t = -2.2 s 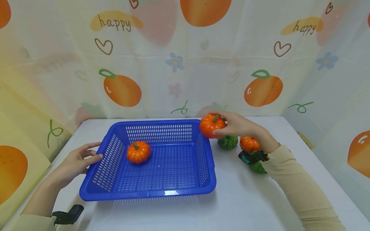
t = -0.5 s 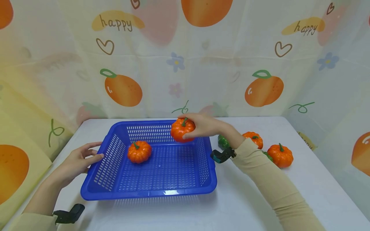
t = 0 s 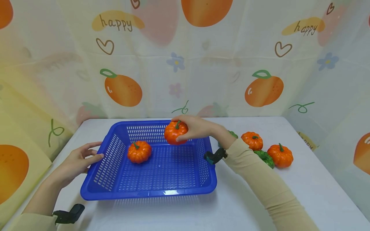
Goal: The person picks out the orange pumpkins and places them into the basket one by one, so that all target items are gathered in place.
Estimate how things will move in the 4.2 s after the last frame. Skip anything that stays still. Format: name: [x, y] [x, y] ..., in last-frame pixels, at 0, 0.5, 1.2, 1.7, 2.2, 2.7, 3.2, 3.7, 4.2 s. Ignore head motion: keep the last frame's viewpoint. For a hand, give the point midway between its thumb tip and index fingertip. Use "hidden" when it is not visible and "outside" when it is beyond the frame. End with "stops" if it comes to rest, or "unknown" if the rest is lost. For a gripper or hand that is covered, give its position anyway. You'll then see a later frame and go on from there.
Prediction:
orange toy pumpkin: [176, 133] [173, 135] [170, 138] [171, 141] [170, 144] [171, 147] stops
right hand: [171, 130] [168, 131] [165, 136] [165, 138] [165, 141] [166, 145] stops

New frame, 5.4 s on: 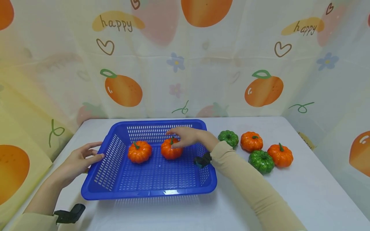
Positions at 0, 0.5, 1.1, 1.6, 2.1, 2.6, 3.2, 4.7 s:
right hand: [166, 141] [168, 136] [175, 132] [185, 129] [201, 128] [216, 130] [236, 130] [275, 132]

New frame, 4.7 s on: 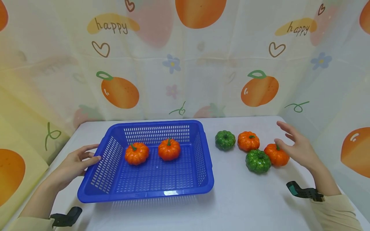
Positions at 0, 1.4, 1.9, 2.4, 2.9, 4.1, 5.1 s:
orange toy pumpkin: [276, 155] [276, 155] [276, 155] [276, 155] hidden [278, 149] [268, 140]
right hand: [270, 131] [273, 147] [272, 149] [271, 150] unknown

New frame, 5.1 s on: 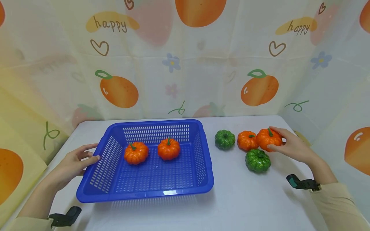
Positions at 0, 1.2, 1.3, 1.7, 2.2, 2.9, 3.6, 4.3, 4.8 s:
orange toy pumpkin: [269, 140] [251, 128] [248, 126] [236, 122] [223, 120] [208, 118] [191, 122] [172, 127] [158, 135]
right hand: [264, 137] [246, 125] [244, 123] [232, 119] [219, 118] [204, 116] [186, 119] [167, 125] [152, 133]

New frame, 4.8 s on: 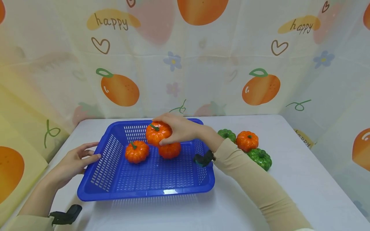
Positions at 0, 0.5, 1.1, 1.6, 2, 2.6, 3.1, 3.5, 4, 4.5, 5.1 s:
orange toy pumpkin: [158, 134] [146, 144] [138, 156] [133, 165] [128, 172] [129, 178] stops
right hand: [153, 132] [141, 142] [133, 155] [129, 164] [123, 170] [124, 175] [124, 177] [124, 177] [124, 176] [127, 172] [131, 161]

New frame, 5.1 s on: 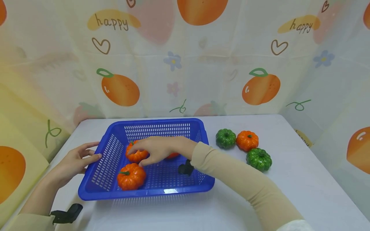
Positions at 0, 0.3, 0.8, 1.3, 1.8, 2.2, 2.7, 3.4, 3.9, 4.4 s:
right hand: [131, 160] [134, 156] [148, 144] [165, 135] [185, 127] [199, 122] [219, 119] [233, 121] [239, 129] [242, 134]

